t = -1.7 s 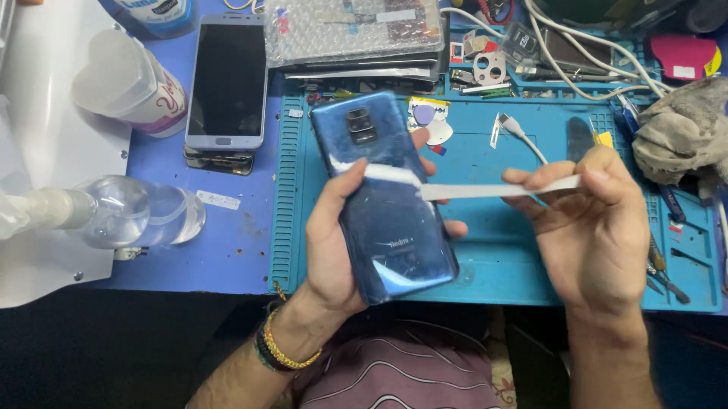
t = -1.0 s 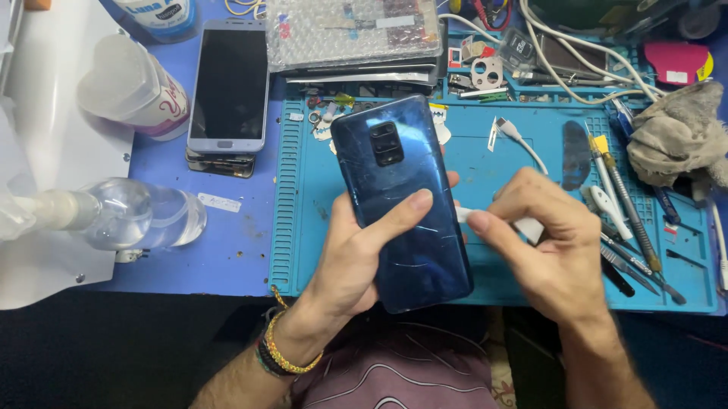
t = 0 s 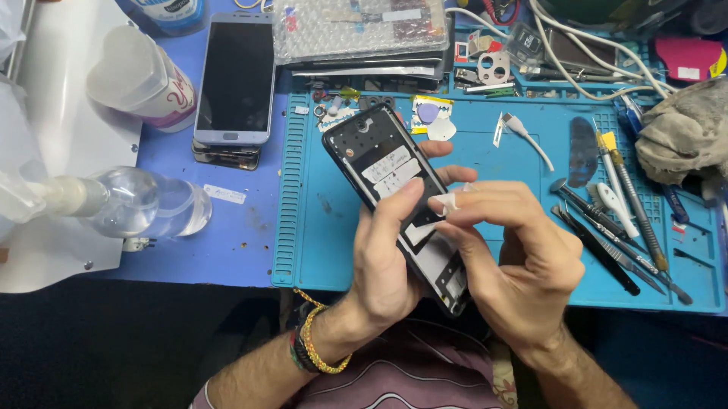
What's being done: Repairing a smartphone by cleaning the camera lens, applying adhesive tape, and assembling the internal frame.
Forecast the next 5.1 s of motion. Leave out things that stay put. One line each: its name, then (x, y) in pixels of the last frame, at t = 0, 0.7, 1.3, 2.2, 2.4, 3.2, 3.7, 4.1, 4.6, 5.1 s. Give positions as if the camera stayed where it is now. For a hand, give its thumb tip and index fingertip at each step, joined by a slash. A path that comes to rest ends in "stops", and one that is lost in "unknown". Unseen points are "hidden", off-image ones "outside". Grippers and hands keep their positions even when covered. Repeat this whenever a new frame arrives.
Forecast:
blue Redmi phone body: (400, 211) (407, 213) (400, 243) (438, 236) stops
long white tape strip: (444, 207) (501, 209) (474, 196) (487, 206) (452, 246) (424, 315) (427, 254) (460, 249) hidden hidden
small white handwritten label: (404, 186) (405, 192) (394, 232) (428, 238) stops
left hand: (412, 182)/(446, 152) (421, 194)/(439, 130) (406, 198)/(412, 158) (357, 285)/(342, 221) (404, 295)/(394, 234) (417, 329)/(409, 316) (399, 264)/(409, 263) (467, 252)/(472, 238) (410, 295)/(368, 137) (394, 332)/(329, 180)
right hand: (443, 214)/(454, 215) (509, 207)/(515, 205) (490, 193)/(489, 185) (500, 203)/(498, 191) (463, 245)/(477, 229) (421, 322)/(442, 301) (473, 256)/(448, 209) (490, 231)/(455, 201) (478, 382)/(405, 214) (423, 344)/(408, 301)

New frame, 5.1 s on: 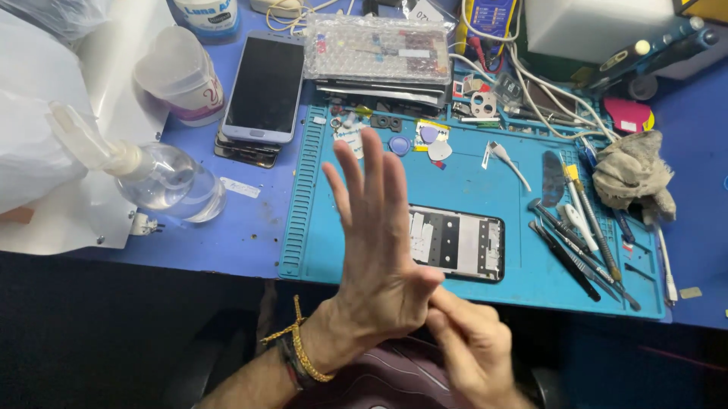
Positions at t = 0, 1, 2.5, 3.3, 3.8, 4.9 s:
left hand: (433, 276)/(381, 154) (378, 227)/(375, 215) (403, 274)/(392, 188) (402, 280)/(389, 189) (404, 275)/(392, 190) (403, 275)/(395, 191)
right hand: (431, 321)/(417, 285) outside (425, 278)/(414, 257) (426, 253)/(417, 244) (423, 252)/(420, 244) (421, 224)/(413, 221)

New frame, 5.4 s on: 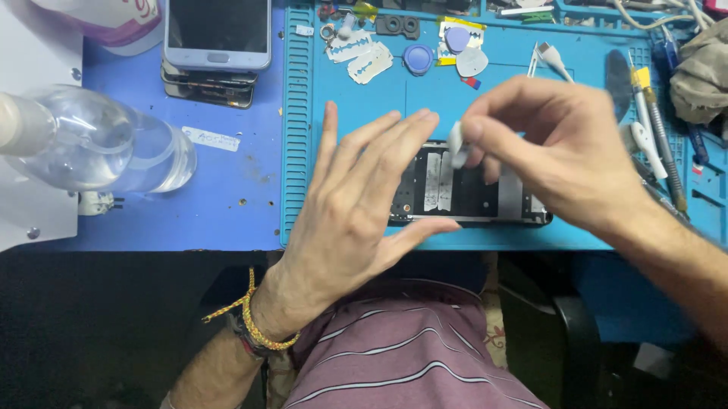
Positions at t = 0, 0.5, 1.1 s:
left hand: (455, 223)/(428, 129) (396, 189)/(393, 182) (397, 178)/(379, 174)
right hand: (464, 122)/(464, 130) (471, 174)/(458, 168) (471, 217)/(447, 202)

